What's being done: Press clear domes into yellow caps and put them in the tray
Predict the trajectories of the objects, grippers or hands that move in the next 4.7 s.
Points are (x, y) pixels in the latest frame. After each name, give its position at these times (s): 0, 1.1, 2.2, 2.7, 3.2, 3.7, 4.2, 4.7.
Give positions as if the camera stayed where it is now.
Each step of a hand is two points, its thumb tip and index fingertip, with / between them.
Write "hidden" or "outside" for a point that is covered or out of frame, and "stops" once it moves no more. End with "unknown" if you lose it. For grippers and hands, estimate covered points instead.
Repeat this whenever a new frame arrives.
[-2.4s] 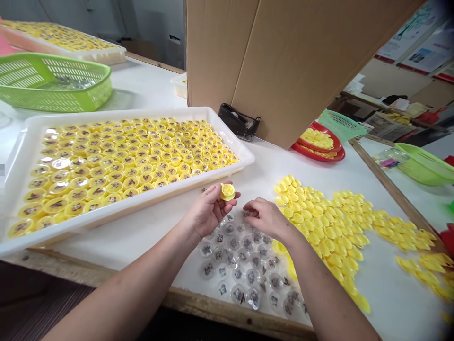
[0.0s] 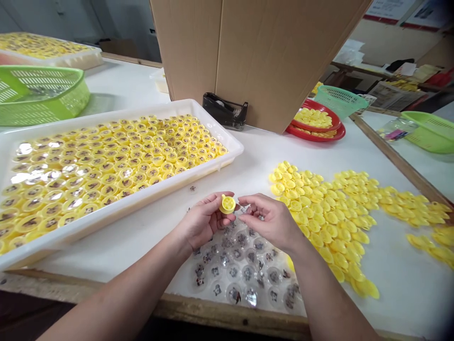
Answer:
yellow plastic cap: (227, 204) (239, 215) (232, 214) (234, 209) (230, 209) (210, 195) (209, 195) (220, 204)
clear printed dome: (243, 208) (243, 213) (233, 213) (236, 211) (231, 209) hidden hidden hidden
left hand: (224, 198)/(231, 195) (239, 213)/(237, 209) (239, 221)/(236, 207) (235, 218)/(235, 203) (233, 215)/(233, 200) (215, 192)/(215, 186) (214, 192)/(214, 190) (219, 194)/(227, 196)
right hand: (241, 217)/(236, 203) (247, 219)/(233, 205) (245, 215)/(234, 212) (239, 219)/(237, 207) (229, 218)/(230, 218) (241, 221)/(237, 226) (232, 224)/(229, 230) (239, 205)/(226, 196)

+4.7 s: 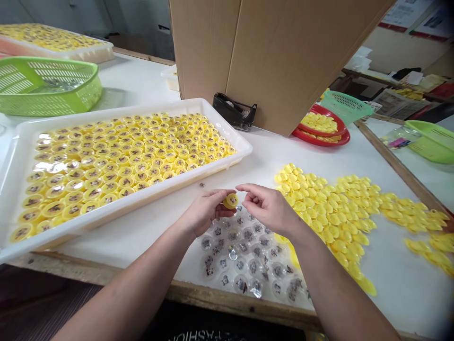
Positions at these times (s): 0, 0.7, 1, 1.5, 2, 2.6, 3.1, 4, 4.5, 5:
yellow plastic cap: (231, 201) (229, 197) (224, 193) (224, 195) (231, 201) (222, 192) (223, 192) (224, 194) (226, 197) (238, 209)
left hand: (230, 190)/(237, 193) (227, 190)/(233, 191) (221, 187)/(228, 187) (220, 187)/(228, 188) (230, 193)/(237, 196) (220, 185)/(225, 185) (221, 185)/(226, 186) (223, 187)/(227, 188) (225, 189)/(230, 192) (236, 200)/(241, 206)
right hand: (248, 203)/(236, 193) (238, 192)/(234, 195) (242, 216)/(239, 221) (234, 241)/(233, 248) (247, 200)/(244, 203) (241, 219)/(236, 218) (248, 227)/(247, 234) (245, 229)/(244, 235) (256, 219)/(258, 224) (259, 200)/(258, 208)

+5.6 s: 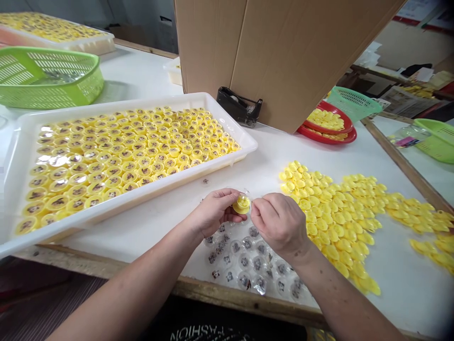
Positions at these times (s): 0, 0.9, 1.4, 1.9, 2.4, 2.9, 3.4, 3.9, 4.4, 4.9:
yellow plastic cap: (241, 204) (241, 200) (240, 194) (248, 201) (249, 203) (249, 205) (249, 201) (247, 204) (251, 202) (246, 201)
clear printed dome: (245, 201) (243, 199) (241, 196) (251, 201) (256, 203) (251, 206) (252, 201) (248, 204) (253, 202) (246, 201)
left hand: (241, 195)/(244, 200) (244, 194)/(243, 194) (242, 191)/(238, 189) (247, 196)/(249, 194) (250, 198)/(250, 197) (251, 197)/(250, 197) (248, 204)/(249, 196) (252, 213)/(250, 197) (252, 206)/(252, 197) (254, 205)/(247, 196)
right hand: (257, 206)/(256, 213) (242, 207)/(242, 206) (240, 207)/(241, 211) (258, 199)/(255, 193) (257, 208)/(252, 198) (253, 212)/(251, 202) (254, 208)/(251, 199) (258, 208)/(252, 202) (256, 209)/(255, 201) (254, 207)/(250, 203)

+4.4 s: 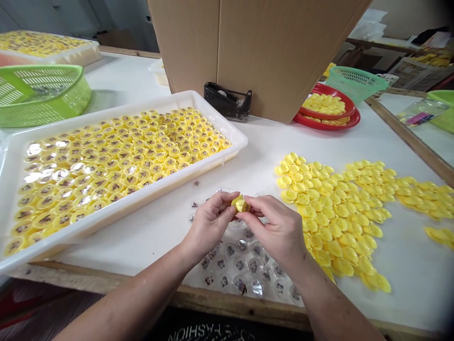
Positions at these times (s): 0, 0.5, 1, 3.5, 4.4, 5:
left hand: (239, 208)/(241, 198) (240, 207)/(236, 197) (239, 209)/(237, 196) (167, 113)/(168, 111) (264, 214)/(268, 210) (275, 217)/(268, 205)
right hand: (244, 211)/(243, 202) (242, 209)/(238, 205) (243, 209)/(242, 201) (274, 185)/(271, 181) (281, 188)/(277, 182) (306, 188)/(300, 181)

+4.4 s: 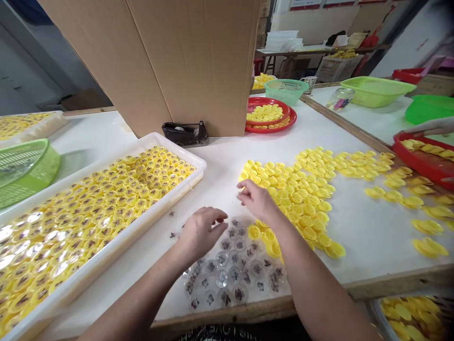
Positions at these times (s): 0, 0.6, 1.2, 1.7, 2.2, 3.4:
yellow plastic cap: hidden (232, 219) (206, 223) (213, 219) (211, 217) (209, 215)
left hand: (226, 224)/(230, 219) (236, 223)/(231, 214) (219, 232)/(216, 217) (213, 208)/(215, 209) (207, 212)/(208, 213) (208, 215)/(210, 210)
right hand: (239, 196)/(236, 191) (243, 194)/(239, 189) (212, 215)/(213, 216) unknown

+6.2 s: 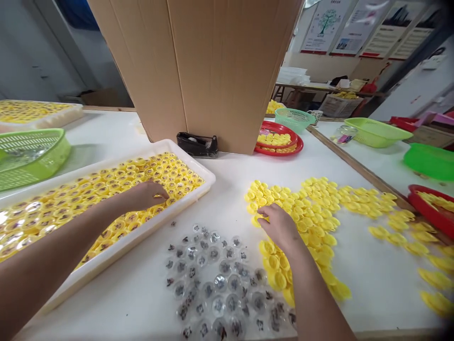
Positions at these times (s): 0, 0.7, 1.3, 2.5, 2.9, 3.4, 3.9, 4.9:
clear printed dome: hidden hidden (236, 243) (218, 238) (218, 240) (213, 237) (215, 236) hidden
right hand: (262, 217)/(258, 215) (229, 239)/(221, 230) (238, 252)/(235, 243) (220, 245)/(216, 235) (221, 245)/(215, 237) (222, 242)/(213, 237) (218, 240)/(220, 236) (235, 223)/(235, 214)

